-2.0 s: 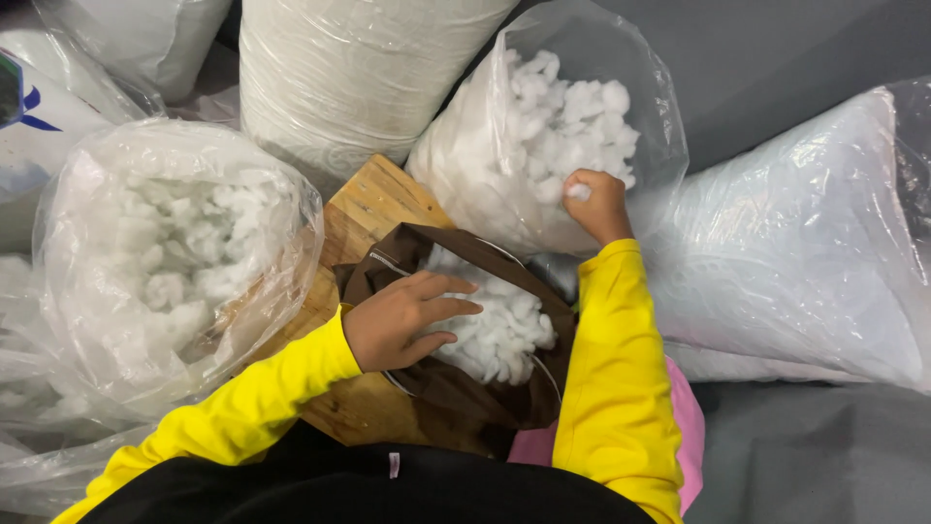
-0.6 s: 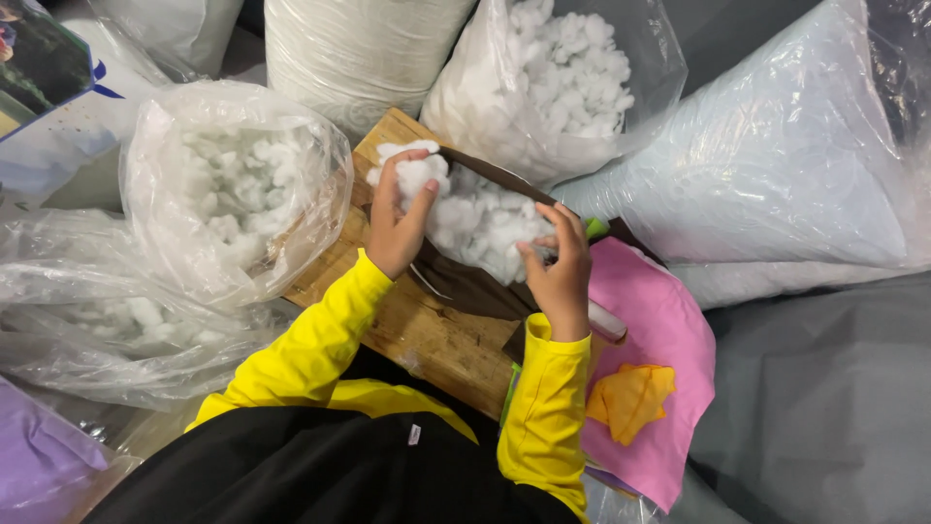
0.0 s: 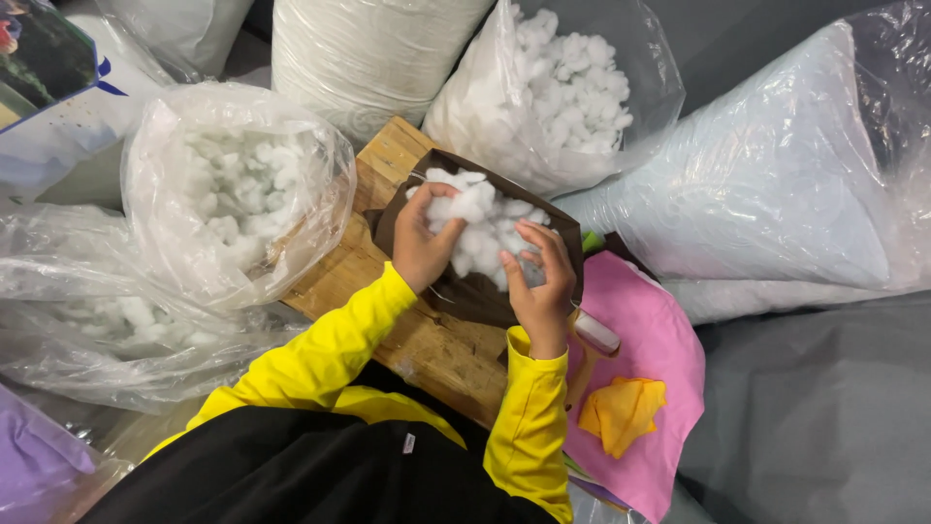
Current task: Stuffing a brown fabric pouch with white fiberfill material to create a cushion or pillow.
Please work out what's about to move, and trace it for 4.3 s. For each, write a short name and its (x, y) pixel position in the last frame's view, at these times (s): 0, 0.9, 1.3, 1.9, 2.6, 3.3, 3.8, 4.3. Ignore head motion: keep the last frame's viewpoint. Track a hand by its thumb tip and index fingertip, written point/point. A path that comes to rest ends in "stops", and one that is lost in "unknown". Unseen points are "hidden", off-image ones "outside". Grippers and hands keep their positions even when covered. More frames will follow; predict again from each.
brown fabric pouch: (480, 240) (480, 240) (480, 240) (480, 240) (480, 240) (496, 247) (485, 252) (473, 279)
clump of white fiberfill: (473, 215) (480, 196) (503, 222) (510, 236) (502, 234) hidden hidden hidden
left hand: (463, 220)/(459, 194) (457, 205)/(473, 185) (493, 241)/(503, 233) (489, 255)/(536, 196) (491, 217)/(491, 210) (454, 221)/(454, 208) (392, 233)/(417, 198) (393, 255)/(398, 226)
right hand: (504, 252)/(517, 225) (534, 258)/(540, 246) (510, 240)/(515, 226) (518, 228)/(535, 208) (537, 238)/(547, 226) (578, 275)/(593, 285) (591, 307)/(600, 302) (581, 334)/(603, 319)

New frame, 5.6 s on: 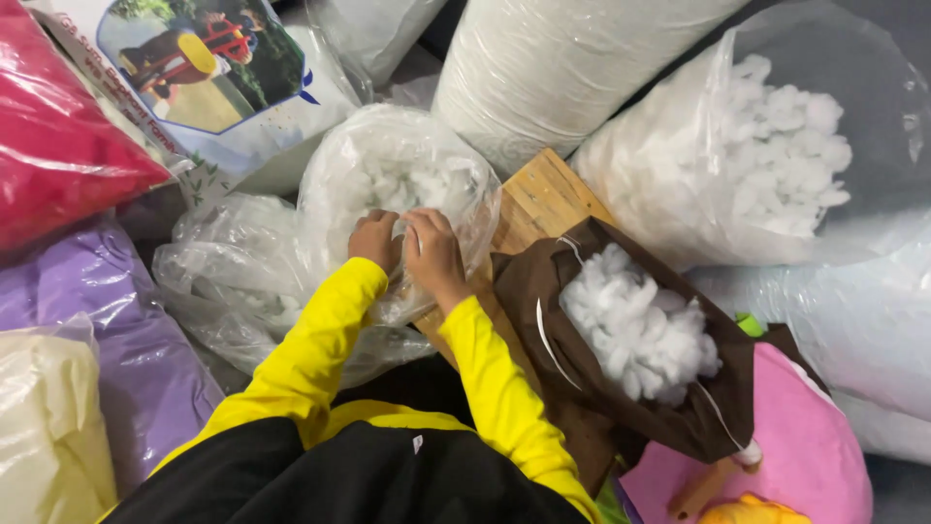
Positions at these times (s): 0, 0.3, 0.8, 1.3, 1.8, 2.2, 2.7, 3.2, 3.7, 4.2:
clump of white fiberfill: hidden hidden (391, 209) (409, 216) (417, 238) (447, 243) (554, 273) (678, 350) (689, 348) (719, 365)
left hand: (398, 238)/(396, 216) (375, 241)/(345, 170) (392, 240)/(387, 218) (383, 262)/(385, 218) (427, 311)/(438, 276) (431, 313)/(423, 200) (539, 295)/(543, 272) (656, 358)/(667, 326) (633, 340)/(682, 316) (697, 361)/(734, 338)
right hand: (409, 227)/(401, 216) (390, 216)/(427, 177) (395, 239)/(395, 217) (418, 246)/(435, 218) (436, 295)/(428, 280) (441, 292)/(442, 291) (528, 331)/(529, 341) (702, 411)/(761, 370) (694, 412)/(700, 402) (729, 371)/(753, 337)

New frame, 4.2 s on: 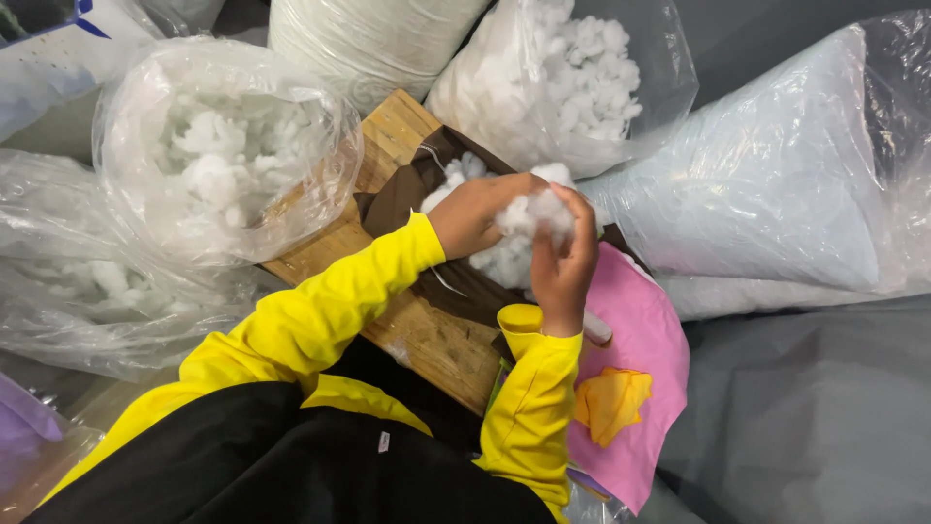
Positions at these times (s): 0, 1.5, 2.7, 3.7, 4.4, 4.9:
brown fabric pouch: (473, 233) (473, 233) (473, 233) (473, 233) (473, 233) (493, 240)
clump of white fiberfill: (535, 211) (485, 198) (500, 153) (474, 235) (494, 242) hidden
left hand: (520, 210)/(542, 184) (466, 175)/(471, 158) (496, 97)/(502, 92) (452, 264)/(481, 192) (481, 239)/(485, 209) (458, 233)/(467, 194)
right hand: (544, 218)/(556, 185) (462, 261)/(459, 250) (555, 212)/(565, 201) (480, 216)/(477, 203) (517, 259)/(524, 249) (601, 290)/(600, 272)

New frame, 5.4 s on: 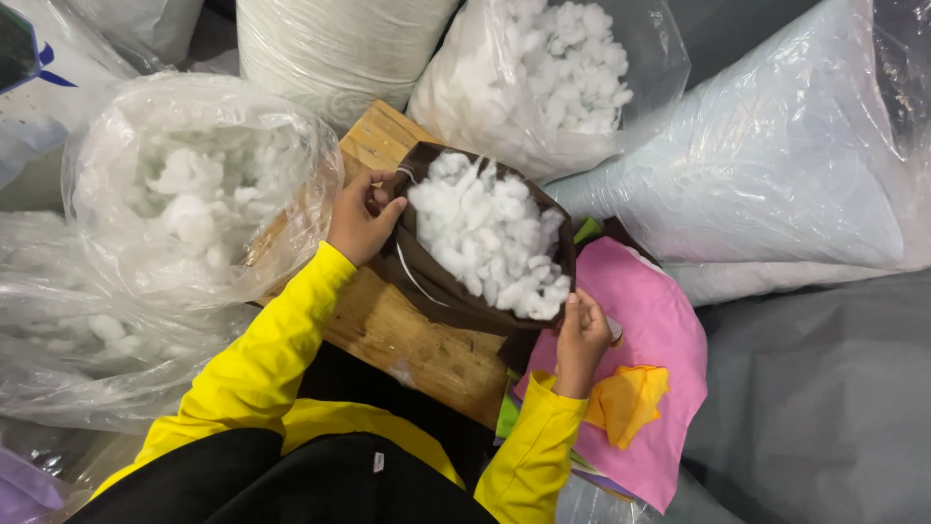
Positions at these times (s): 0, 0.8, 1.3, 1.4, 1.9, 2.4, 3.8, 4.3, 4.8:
brown fabric pouch: (480, 240) (489, 237) (489, 237) (489, 237) (476, 262) (492, 273) (472, 266) stops
clump of white fiberfill: hidden hidden (204, 182) (211, 196) (231, 175) (408, 223) (510, 272) (513, 236) (491, 257)
left hand: (402, 202)/(392, 179) (390, 283)/(385, 247) (243, 250)/(210, 166) (244, 254)/(233, 210) (242, 204)/(238, 185) (394, 244)/(382, 216) (505, 278)/(496, 250) (484, 226)/(491, 186) (474, 248)/(504, 211)
right hand: (573, 299)/(576, 290) (599, 323)/(622, 305) (268, 222)/(256, 210) (256, 213)/(250, 195) (428, 329)/(422, 311) (432, 333)/(435, 315) (533, 311)/(561, 279) (572, 234)/(580, 206) (519, 266)/(509, 245)

